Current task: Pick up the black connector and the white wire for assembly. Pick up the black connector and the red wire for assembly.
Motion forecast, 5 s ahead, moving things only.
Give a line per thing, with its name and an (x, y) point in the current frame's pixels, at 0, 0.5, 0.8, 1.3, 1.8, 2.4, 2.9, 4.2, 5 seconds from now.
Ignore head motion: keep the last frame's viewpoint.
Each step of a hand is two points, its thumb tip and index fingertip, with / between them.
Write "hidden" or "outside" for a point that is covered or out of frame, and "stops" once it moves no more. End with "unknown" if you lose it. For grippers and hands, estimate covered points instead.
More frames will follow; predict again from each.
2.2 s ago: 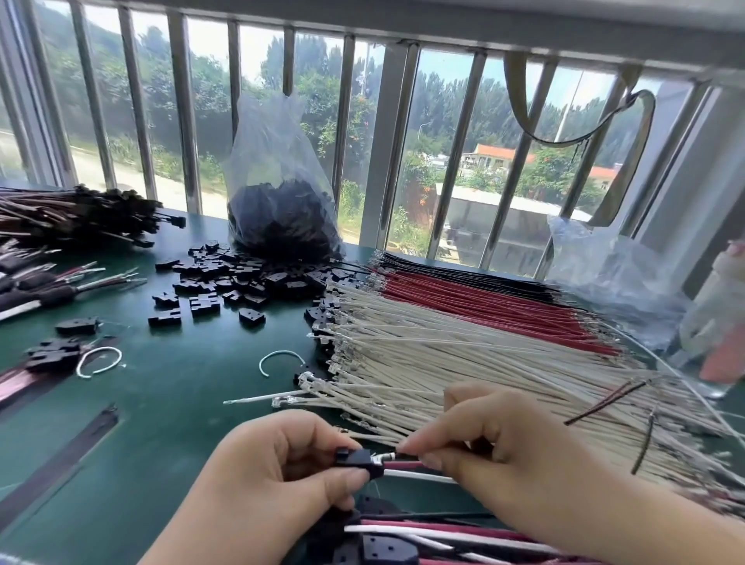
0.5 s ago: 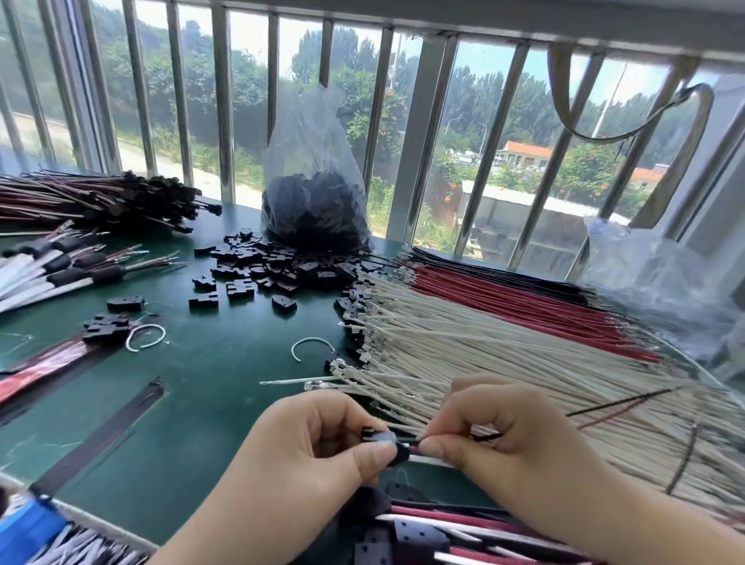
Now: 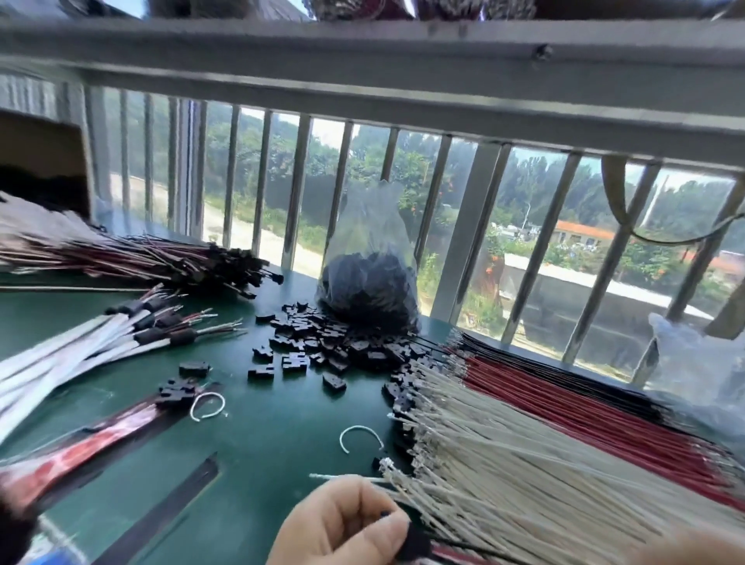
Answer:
black connector: hidden hidden hidden (185, 399) (195, 393) (410, 541) (418, 536) (444, 557) outside
white wire: hidden hidden hidden (483, 560) outside outside outside outside outside

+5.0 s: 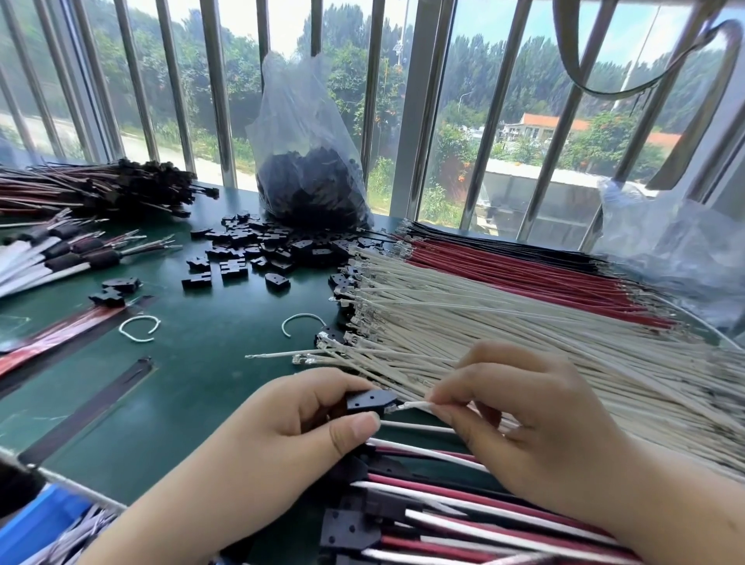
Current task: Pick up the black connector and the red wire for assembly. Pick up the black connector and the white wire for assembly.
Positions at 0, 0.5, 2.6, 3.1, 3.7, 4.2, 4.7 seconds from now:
black connector: (372, 402) (370, 404) hidden hidden (351, 375) (354, 396) (354, 397)
white wire: (419, 405) (419, 409) hidden hidden (450, 386) (414, 406) (422, 408)
red wire: hidden hidden hidden hidden (466, 228) (559, 345) (576, 355)

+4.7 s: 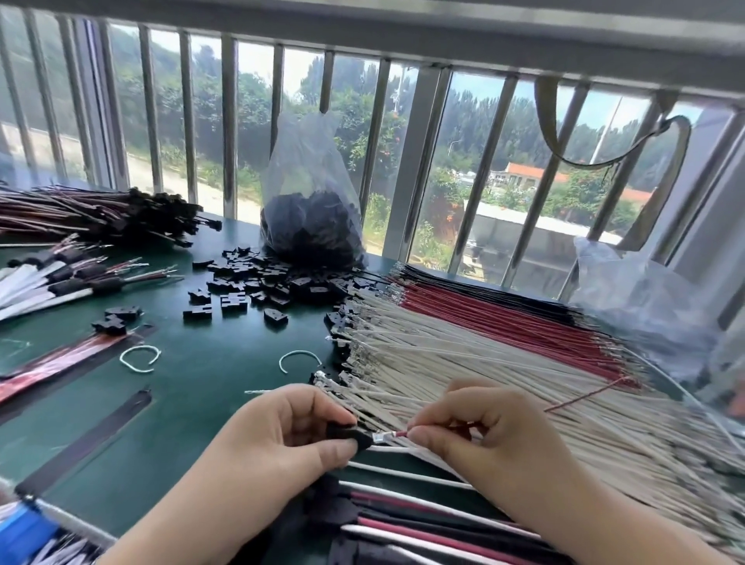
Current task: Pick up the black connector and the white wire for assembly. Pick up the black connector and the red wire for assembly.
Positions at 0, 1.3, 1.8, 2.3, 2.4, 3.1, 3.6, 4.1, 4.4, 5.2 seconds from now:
black connector: (350, 438) (354, 446) (364, 455) hidden hidden hidden (365, 446) (363, 454) (365, 457) (372, 456)
white wire: (413, 451) (391, 463) (399, 479) hidden hidden hidden (456, 460) (409, 467) (412, 472) (425, 481)
red wire: (552, 408) (526, 409) (513, 410) hidden hidden hidden (445, 454) (593, 463) (600, 463) (407, 469)
black wire: hidden hidden hidden hidden hidden hidden (605, 426) (579, 443) (588, 453) (582, 453)
left hand: (358, 456)/(357, 437) (363, 456)/(363, 442) (369, 482)/(377, 453) unknown
right hand: (400, 443)/(399, 436) (393, 463)/(402, 453) (382, 462)/(396, 456) unknown

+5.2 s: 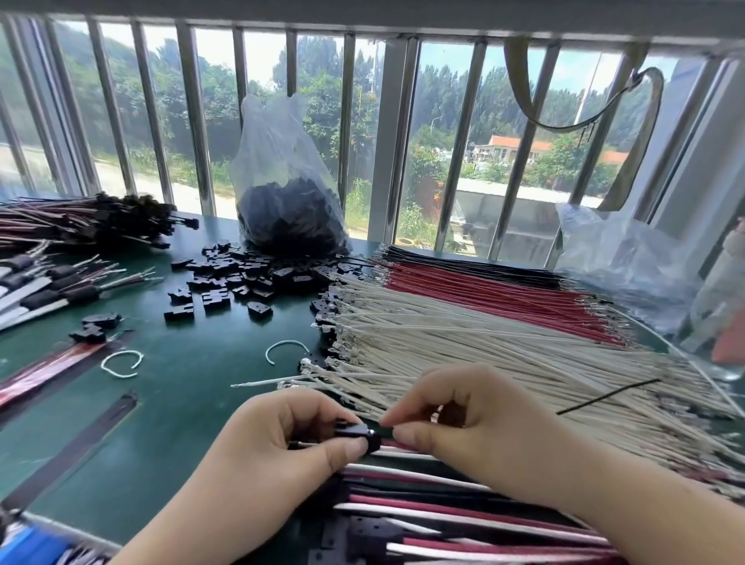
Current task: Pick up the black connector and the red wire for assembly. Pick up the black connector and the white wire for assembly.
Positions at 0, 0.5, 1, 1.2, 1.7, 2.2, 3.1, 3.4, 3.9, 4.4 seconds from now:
black connector: (359, 436) (356, 432) (325, 454) (319, 492) hidden hidden hidden hidden hidden hidden
white wire: (413, 454) (404, 454) (460, 473) (449, 517) hidden hidden hidden hidden hidden hidden
red wire: (396, 445) (392, 443) (454, 468) (454, 509) hidden hidden hidden hidden hidden hidden
black wire: (563, 411) (528, 398) (454, 462) (454, 499) hidden hidden hidden hidden hidden hidden
black connector: hidden hidden hidden hidden hidden (88, 330) (276, 422) (284, 423) (268, 406) (305, 416)
white wire: hidden hidden hidden (436, 460) (389, 435) (388, 439) (373, 414) (374, 408) (372, 408) (375, 414)
left hand: (365, 455)/(368, 428) (371, 445)/(370, 423) (332, 477)/(339, 443) (236, 482)/(267, 454) (137, 350)/(133, 335) (108, 338)/(95, 327) (290, 441)/(310, 416) (304, 444)/(305, 385) (298, 419)/(306, 393) (342, 466)/(321, 391)
right hand: (383, 435)/(374, 427) (378, 430)/(378, 432) (470, 449)/(470, 468) (425, 439)/(420, 446) (417, 477)/(424, 471) (408, 468)/(422, 470) (377, 419)/(368, 399) (387, 410)/(375, 410) (393, 411)/(369, 406) (378, 412)/(379, 409)

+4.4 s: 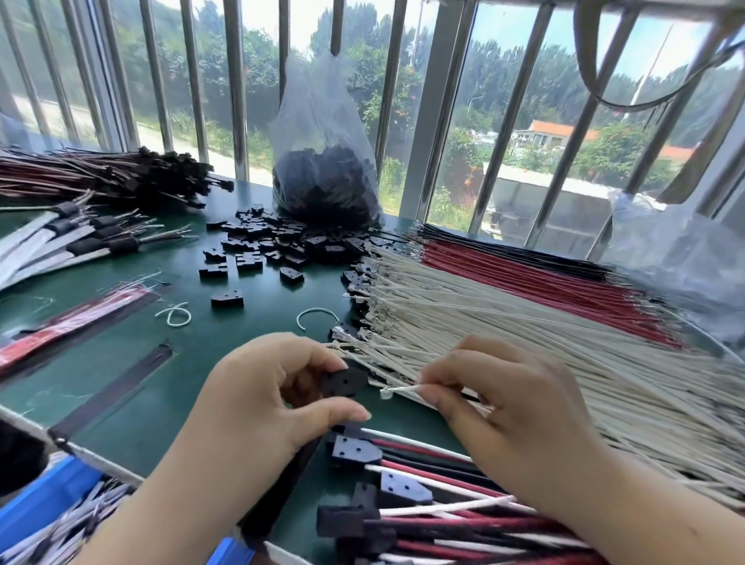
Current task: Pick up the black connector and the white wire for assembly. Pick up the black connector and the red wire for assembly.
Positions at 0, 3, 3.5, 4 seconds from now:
black connector: (343, 381) (366, 350) stops
white wire: (413, 388) (486, 368) (478, 371) (471, 375)
red wire: hidden (470, 271) (465, 269) (468, 234)
left hand: (381, 435)/(359, 359) (383, 376)/(391, 344) unknown
right hand: (416, 386)/(417, 383) (475, 275)/(473, 285) (465, 275)/(463, 280) (463, 254)/(449, 240)

